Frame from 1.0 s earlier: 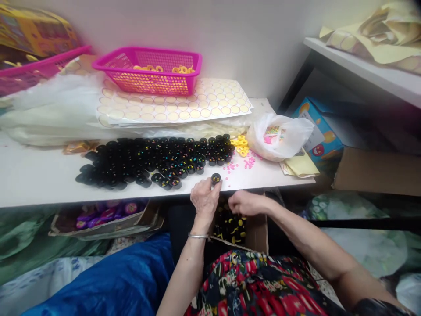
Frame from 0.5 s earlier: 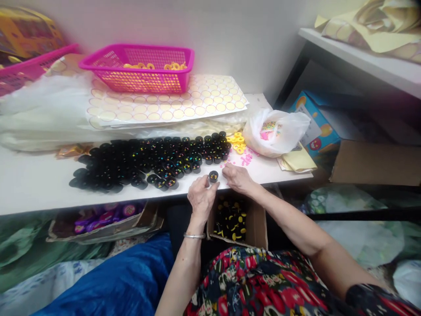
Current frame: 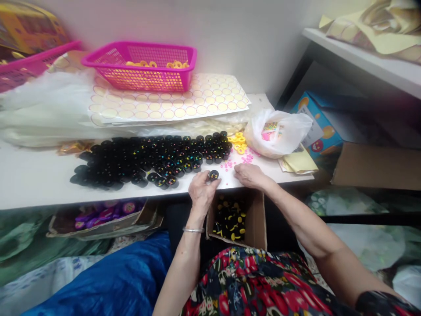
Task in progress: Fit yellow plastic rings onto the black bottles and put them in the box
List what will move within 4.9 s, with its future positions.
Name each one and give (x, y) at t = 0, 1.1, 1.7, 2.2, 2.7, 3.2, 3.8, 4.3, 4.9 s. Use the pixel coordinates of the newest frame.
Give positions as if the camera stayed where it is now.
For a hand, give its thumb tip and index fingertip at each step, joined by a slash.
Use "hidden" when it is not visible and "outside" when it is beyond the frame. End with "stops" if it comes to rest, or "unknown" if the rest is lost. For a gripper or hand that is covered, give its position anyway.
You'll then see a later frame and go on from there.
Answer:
yellow plastic ring: hidden hidden hidden hidden (235, 160) (220, 173) (219, 181) (216, 171) (217, 173)
left hand: (219, 179)/(213, 174) (217, 178)/(216, 179) (218, 178)/(217, 178) (220, 177)/(216, 174) (213, 178)/(209, 171) (219, 175)/(215, 175) (217, 178)/(215, 179) (205, 171)/(205, 170) (214, 170)/(217, 170)
right hand: (236, 174)/(238, 177) (216, 171)/(218, 177) (223, 170)/(220, 170) (238, 152)/(240, 153) (240, 157)/(242, 161) (225, 173)/(224, 171) (217, 189)/(217, 177) (217, 174)/(218, 176) (214, 179)/(212, 172)

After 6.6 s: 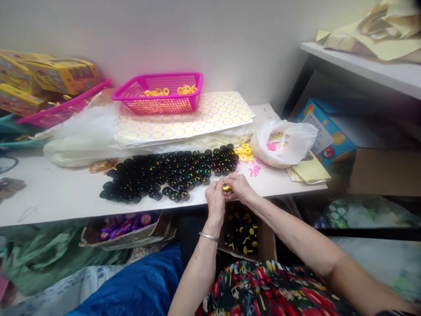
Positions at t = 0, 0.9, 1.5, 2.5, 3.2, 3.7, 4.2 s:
yellow plastic ring: (226, 187) (226, 186) (230, 189) (254, 215) hidden hidden hidden
black bottle with colored beads: hidden hidden hidden hidden (180, 209) (191, 193) (225, 184)
left hand: (224, 180)/(227, 183) (225, 179)/(225, 184) (237, 197)/(232, 186) (258, 219)/(259, 217) (186, 202)/(183, 204) (197, 193)/(193, 199) (229, 186)/(223, 189)
right hand: (222, 179)/(225, 184) (224, 191)/(224, 185) (233, 195)/(228, 186) (252, 224)/(245, 205) (230, 236)/(227, 230) (237, 235)/(232, 233) (255, 160)/(251, 164)

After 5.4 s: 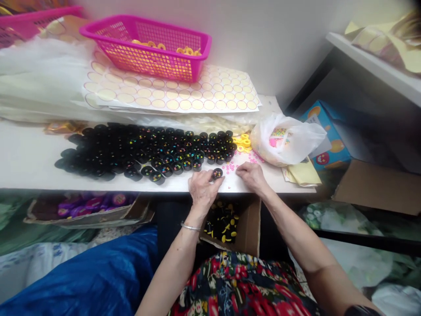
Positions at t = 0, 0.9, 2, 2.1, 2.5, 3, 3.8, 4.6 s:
yellow plastic ring: hidden hidden hidden hidden (246, 143) (224, 187) (219, 172) (219, 175)
left hand: (223, 178)/(215, 179) (219, 179)/(215, 181) (222, 179)/(216, 180) (222, 179)/(216, 180) (217, 183)/(215, 172) (223, 182)/(222, 182) (214, 169)/(216, 170) (217, 169)/(218, 171)
right hand: (238, 173)/(236, 174) (219, 171)/(217, 175) (247, 154)/(242, 153) (245, 153)/(242, 153) (249, 151)/(245, 151) (228, 192)/(225, 185) (219, 176)/(221, 176) (217, 165)/(218, 172)

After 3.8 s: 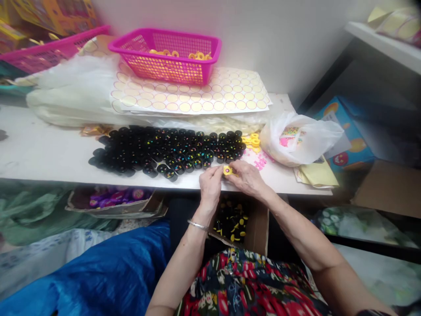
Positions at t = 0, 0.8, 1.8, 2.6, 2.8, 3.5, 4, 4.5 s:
black bottle with colored beads: (227, 175) (228, 176) (241, 190) hidden hidden hidden hidden hidden
yellow plastic ring: (228, 170) (228, 173) (241, 186) (242, 207) (241, 207) (233, 209) hidden hidden
black bottle with colored beads: hidden hidden hidden hidden hidden hidden (167, 177) (205, 180)
left hand: (223, 168)/(225, 168) (225, 167)/(226, 169) (246, 192)/(246, 185) (244, 209)/(246, 204) (244, 210)/(247, 204) (232, 214)/(235, 209) (177, 175)/(164, 173) (211, 180)/(204, 176)
right hand: (228, 174)/(230, 174) (226, 164)/(227, 171) (251, 194)/(246, 179) (242, 219)/(235, 199) (240, 218)/(233, 198) (228, 218)/(224, 208) (223, 226)/(218, 226) unknown

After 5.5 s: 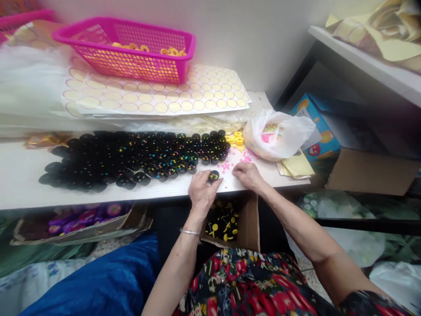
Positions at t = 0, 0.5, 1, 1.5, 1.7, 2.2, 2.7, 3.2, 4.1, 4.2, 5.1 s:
yellow plastic ring: hidden hidden hidden hidden hidden (231, 170) (219, 197) (216, 174) stops
left hand: (221, 179)/(214, 173) (220, 180)/(216, 175) (216, 180)/(215, 178) (219, 178)/(215, 176) (220, 179)/(215, 175) (214, 179)/(213, 174) (222, 193)/(221, 194) (209, 177)/(207, 176) (216, 171)/(217, 172) (214, 171)/(217, 172) (214, 168)/(217, 173)
right hand: (235, 173)/(233, 175) (226, 172)/(223, 175) (215, 179)/(216, 180) (236, 154)/(233, 155) (244, 152)/(239, 151) (235, 170)/(240, 170) (220, 203)/(214, 189) (214, 179)/(219, 177) (214, 167)/(215, 174) stops

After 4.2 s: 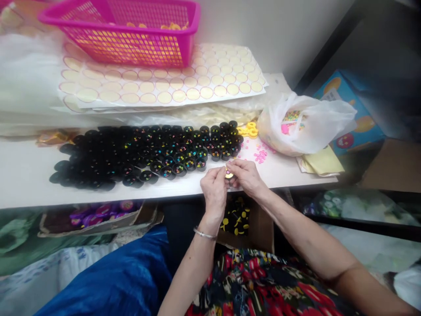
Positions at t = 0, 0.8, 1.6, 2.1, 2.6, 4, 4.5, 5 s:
yellow plastic ring: (229, 175) (227, 175) (248, 205) (242, 207) (244, 212) (240, 210) hidden hidden
left hand: (226, 167)/(228, 168) (225, 164)/(228, 169) (251, 210)/(251, 204) (248, 212)/(246, 204) (251, 216)/(250, 209) (246, 214)/(243, 207) (210, 196)/(212, 186) (213, 164)/(206, 173)
right hand: (225, 163)/(227, 170) (225, 167)/(229, 169) (249, 219)/(235, 193) (242, 218)/(233, 196) (241, 226)/(232, 199) (240, 209)/(230, 205) unknown

